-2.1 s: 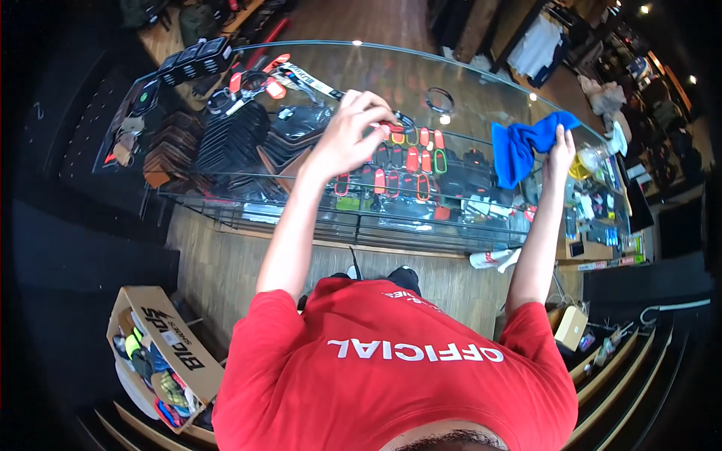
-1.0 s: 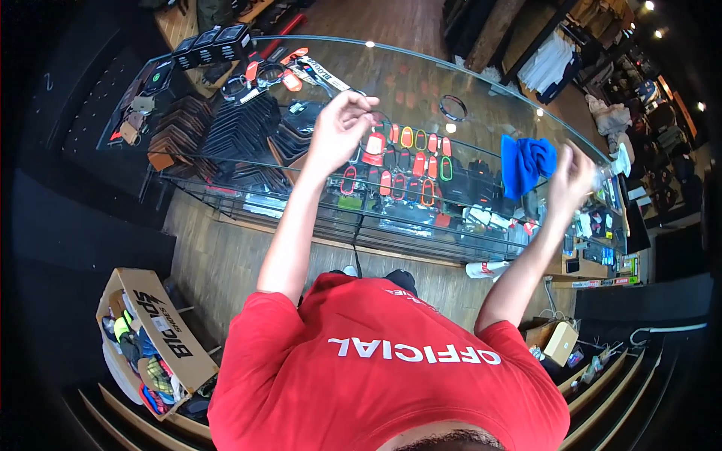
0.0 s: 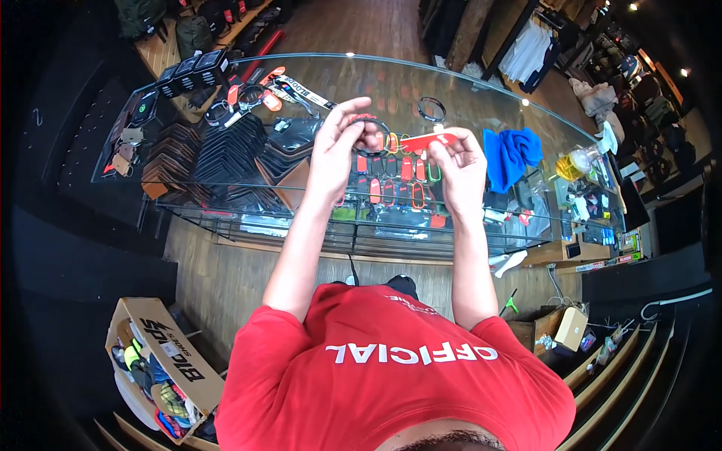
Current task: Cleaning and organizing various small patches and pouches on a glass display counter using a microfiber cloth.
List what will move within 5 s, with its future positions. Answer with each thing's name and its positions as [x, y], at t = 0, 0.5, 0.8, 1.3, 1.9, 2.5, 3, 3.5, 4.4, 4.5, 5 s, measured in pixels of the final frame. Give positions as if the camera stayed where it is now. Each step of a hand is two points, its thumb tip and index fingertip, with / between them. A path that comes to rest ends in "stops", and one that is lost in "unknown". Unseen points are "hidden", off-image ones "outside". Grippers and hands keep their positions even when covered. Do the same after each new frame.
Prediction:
thin black bracelet with red tag: [389, 139] [414, 122] [408, 119] [400, 127] [404, 138] [406, 141] [407, 144] [409, 150] [405, 153] [407, 153] [400, 157]
left hand: [359, 124]/[367, 103] [366, 133]/[378, 110] [351, 129]/[372, 109] [355, 136]/[361, 127] [365, 126]/[369, 117] [387, 140]/[385, 118] [389, 137]/[391, 122] [394, 135]/[397, 119] [399, 141]/[408, 128] [400, 141]/[408, 127] [405, 148]/[406, 129]
right hand: [431, 146]/[438, 132] [449, 102]/[461, 84] [443, 96]/[454, 85] [426, 93]/[429, 71] [430, 129]/[434, 108] [415, 137]/[421, 117] [416, 141]/[421, 126] [417, 150]/[426, 136] [411, 155]/[419, 136] [410, 154]/[421, 130] [403, 169]/[406, 137]

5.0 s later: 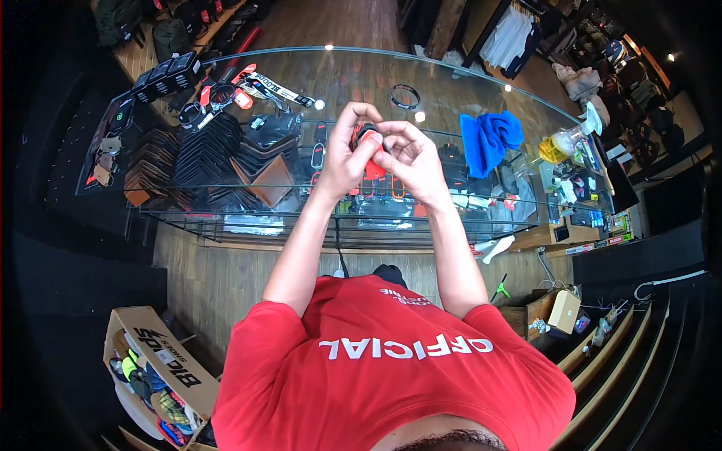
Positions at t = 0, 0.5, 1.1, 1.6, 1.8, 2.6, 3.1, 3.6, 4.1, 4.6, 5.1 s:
thin black bracelet with red tag: [371, 147] [376, 142] [386, 128] [390, 126] [393, 127] [396, 129] [396, 130] [395, 127] [389, 140] [391, 167] [408, 208]
left hand: [375, 137]/[375, 118] [373, 137]/[376, 121] [380, 148]/[378, 114] [387, 152]/[386, 113] [388, 154]/[387, 113] [386, 158]/[389, 115] [384, 153]/[386, 108] [381, 150]/[380, 110] [386, 135]/[388, 116] [388, 147]/[390, 136] [402, 205]/[406, 185]
right hand: [375, 158]/[376, 126] [378, 149]/[380, 138] [389, 125]/[388, 118] [402, 118]/[399, 111] [405, 119]/[401, 111] [413, 120]/[409, 115] [410, 123]/[410, 118] [400, 126]/[398, 118] [387, 142]/[387, 136] [389, 165]/[391, 156] [404, 217]/[408, 202]

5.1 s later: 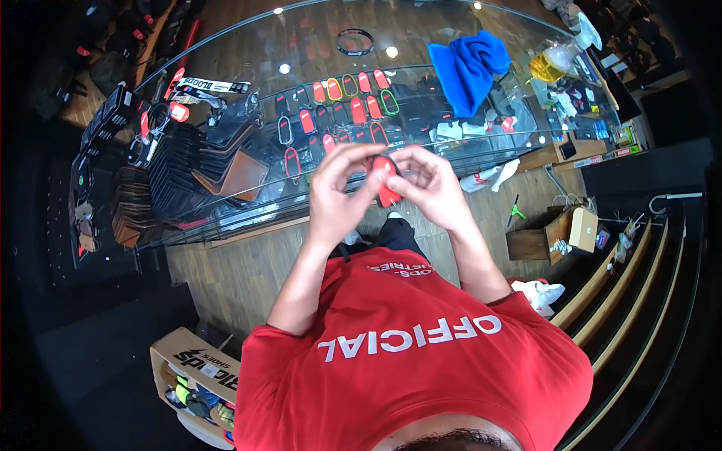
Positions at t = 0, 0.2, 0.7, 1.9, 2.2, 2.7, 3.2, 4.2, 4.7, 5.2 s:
thin black bracelet with red tag: [385, 180] [415, 204] [395, 132] stops
left hand: [380, 173]/[379, 147] [394, 214]/[397, 183] [328, 185]/[325, 174] [297, 134]/[275, 123] [295, 133]/[280, 125] [296, 122]/[280, 121] [290, 107]/[276, 105] [298, 133]/[275, 119] [302, 166]/[279, 149] [307, 164]/[284, 148]
right hand: [388, 183]/[388, 164] [416, 203]/[425, 192] [397, 131]/[403, 127] [405, 128]/[410, 129] stops

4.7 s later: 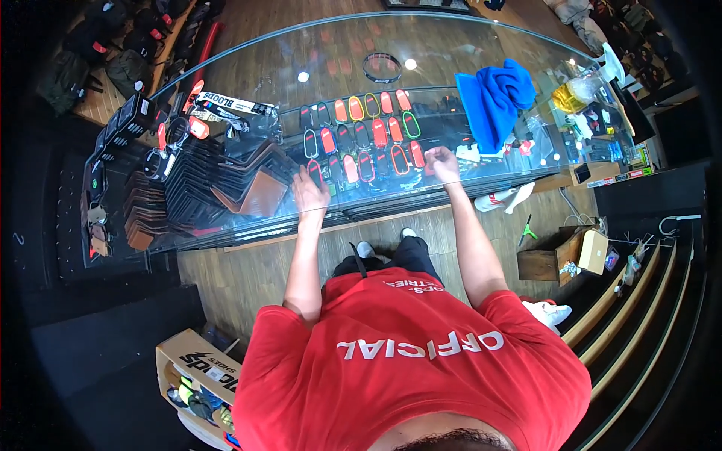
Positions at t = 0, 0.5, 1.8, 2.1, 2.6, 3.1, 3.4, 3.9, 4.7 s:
thin black bracelet with red tag: [416, 154] [416, 154] [414, 151] [416, 156] [431, 184] [432, 189] [431, 188] [429, 180] [431, 177]
left hand: [322, 184]/[299, 166] [327, 183]/[304, 166] [404, 169]/[404, 160] [414, 153]/[406, 145] [429, 182]/[427, 170] [427, 183]/[428, 175] [427, 181]/[428, 173] [424, 186]/[425, 180] [424, 186]/[427, 180]
right hand: [426, 153]/[428, 153] [425, 153]/[428, 153] [418, 152]/[426, 142] [421, 156]/[424, 149] [434, 190]/[438, 178] [428, 190]/[432, 176] [427, 187]/[430, 177] [427, 181]/[429, 175] [427, 179]/[429, 174]

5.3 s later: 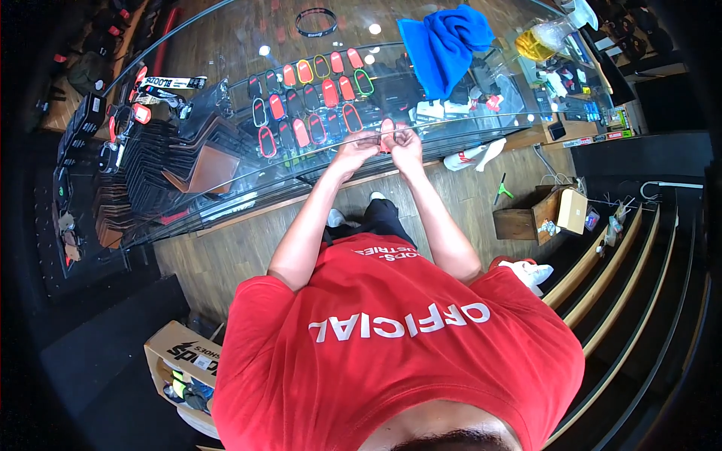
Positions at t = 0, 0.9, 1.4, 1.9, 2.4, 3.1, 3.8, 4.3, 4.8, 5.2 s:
blue microfiber cloth: [443, 47] [443, 47] [443, 47] [443, 47] [443, 47] [443, 47] [452, 30] [468, 25] [474, 20] [461, 61]
thin black bracelet with red tag: [387, 135] [381, 128] [371, 115] stops
wide black wristband with white logo and red tag: [107, 154] [107, 154] [107, 154] [107, 154] [107, 154] [107, 154] [99, 144] [82, 180] [113, 178] [152, 138]
left hand: [378, 150]/[381, 136] [380, 147]/[370, 129] [360, 148]/[359, 130] [359, 136]/[353, 112] [362, 135]/[356, 115] [368, 161]/[358, 135] [117, 154]/[112, 141] [83, 189]/[80, 183] [112, 202]/[100, 179] [150, 171]/[131, 127]
right hand: [383, 135]/[387, 129] [378, 127]/[385, 118] [375, 114]/[383, 106] [381, 113]/[385, 106] [381, 110]/[385, 104] [390, 125]/[397, 119] [451, 53]/[453, 34] [461, 42]/[470, 30] [500, 19]/[504, 18] [493, 101]/[481, 92]

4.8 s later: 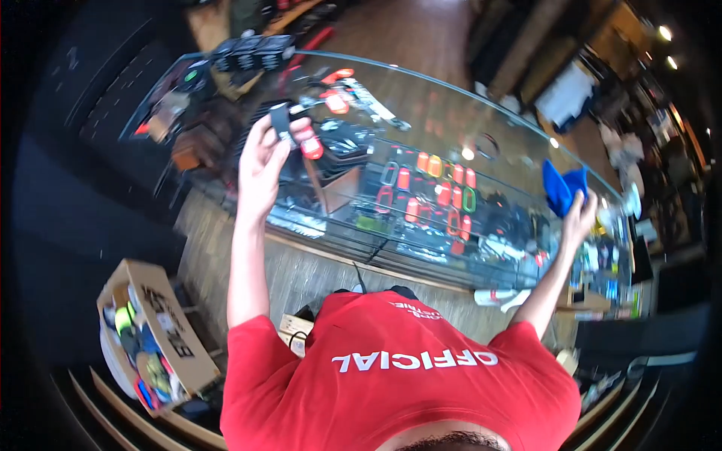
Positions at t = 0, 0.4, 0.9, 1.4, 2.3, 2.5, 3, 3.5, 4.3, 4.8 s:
blue microfiber cloth: [563, 187] [536, 212] [519, 209] [503, 193] [565, 221] [519, 206] [518, 261] [496, 244] [505, 233] [498, 235]
wide black wristband with white logo and red tag: [284, 124] [354, 132] [404, 160] [401, 241] [538, 257] [541, 252] [549, 241] [539, 233] hidden hidden
left hand: [289, 140]/[285, 113] [367, 156]/[360, 112] [428, 178]/[430, 156] [432, 257]/[427, 235] [560, 304]/[554, 245] [570, 306]/[563, 246] [569, 286]/[565, 228] [560, 275]/[557, 222] [546, 262]/[553, 250] [537, 256]/[541, 257]
right hand: [579, 192]/[581, 191] [554, 246]/[549, 238] [573, 192]/[572, 185] [559, 179]/[554, 173] [622, 241]/[630, 221] [569, 274]/[582, 265] [575, 267]/[582, 267] [547, 266]/[550, 254] [551, 284]/[562, 260] [553, 285]/[565, 272]

